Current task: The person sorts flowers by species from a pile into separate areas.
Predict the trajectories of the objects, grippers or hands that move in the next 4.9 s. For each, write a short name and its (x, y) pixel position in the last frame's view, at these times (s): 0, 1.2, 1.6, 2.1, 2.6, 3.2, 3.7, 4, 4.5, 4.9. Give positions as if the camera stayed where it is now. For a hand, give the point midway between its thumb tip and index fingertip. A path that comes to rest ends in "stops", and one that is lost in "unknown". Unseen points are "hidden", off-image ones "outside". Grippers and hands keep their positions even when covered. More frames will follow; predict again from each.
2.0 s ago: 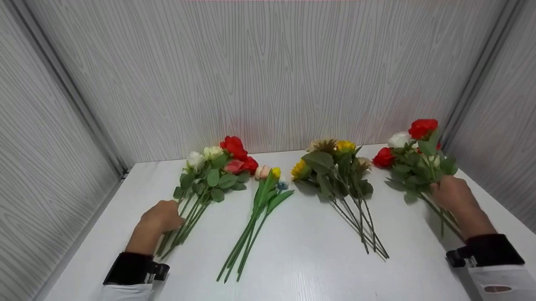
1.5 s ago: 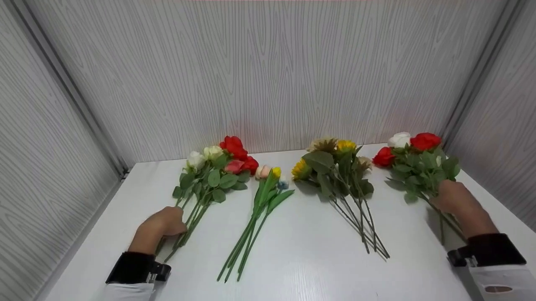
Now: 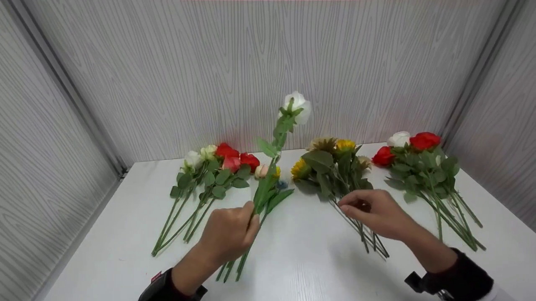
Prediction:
white rose: (280, 140) (403, 141) (411, 128) (408, 153) (403, 158) (393, 160) stops
red rose: (214, 167) (214, 167) (214, 167) (214, 167) (215, 167) (219, 142) (273, 143) (324, 172) (357, 189) (375, 139)
left hand: (250, 215) (258, 223) (211, 195) (186, 222) (194, 210) (202, 194) (239, 212) (271, 244) (290, 265) (254, 220)
right hand: (336, 205) (353, 200) (397, 183) (418, 189) (423, 197) (420, 198) (368, 190) (315, 225) (309, 234) (345, 196)

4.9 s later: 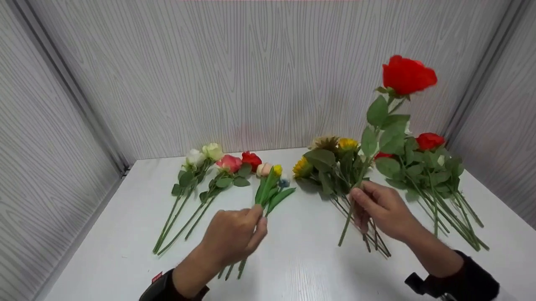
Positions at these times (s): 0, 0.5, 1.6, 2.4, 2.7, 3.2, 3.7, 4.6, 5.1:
red rose: (379, 138) (419, 128) (416, 154) stops
pink rose: (219, 181) (219, 181) (205, 163) (269, 158) (324, 179) (351, 201) (348, 167) (435, 145) (431, 153)
left hand: (256, 218) (197, 188) (191, 197) (237, 204) (274, 233) (295, 260) (255, 211) (195, 217) (198, 217)
right hand: (347, 195) (402, 166) (423, 180) (354, 195) (318, 223) (308, 242) (335, 210) (427, 175) unknown

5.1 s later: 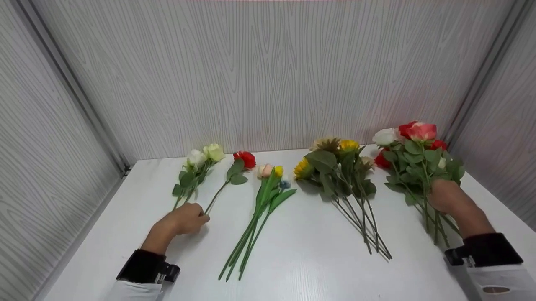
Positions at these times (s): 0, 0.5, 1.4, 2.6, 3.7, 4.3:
red rose: (231, 176) (223, 157) (279, 146) (385, 146) (414, 160) (405, 155)
white rose: (187, 180) (187, 180) (187, 180) (187, 180) (187, 180) (183, 165)
left hand: (199, 218) (202, 202) (244, 215) (252, 219) (167, 224) (175, 196)

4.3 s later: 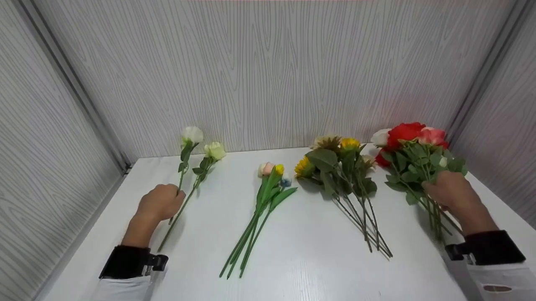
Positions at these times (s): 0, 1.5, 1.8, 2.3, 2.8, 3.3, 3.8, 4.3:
white rose: (184, 163) (353, 200) (350, 200) (383, 152) (424, 135) (421, 157) stops
pale yellow rose: (201, 174) (201, 174) (201, 174) (201, 174) (201, 174) (201, 174) (198, 176) (210, 152)
left hand: (176, 194) (291, 269) (292, 267) (238, 206) (193, 184) (179, 219) (181, 215) (200, 192)
right hand: (425, 188) (306, 255) (309, 252) (350, 199) (414, 172) (427, 192) (425, 189) (406, 184)

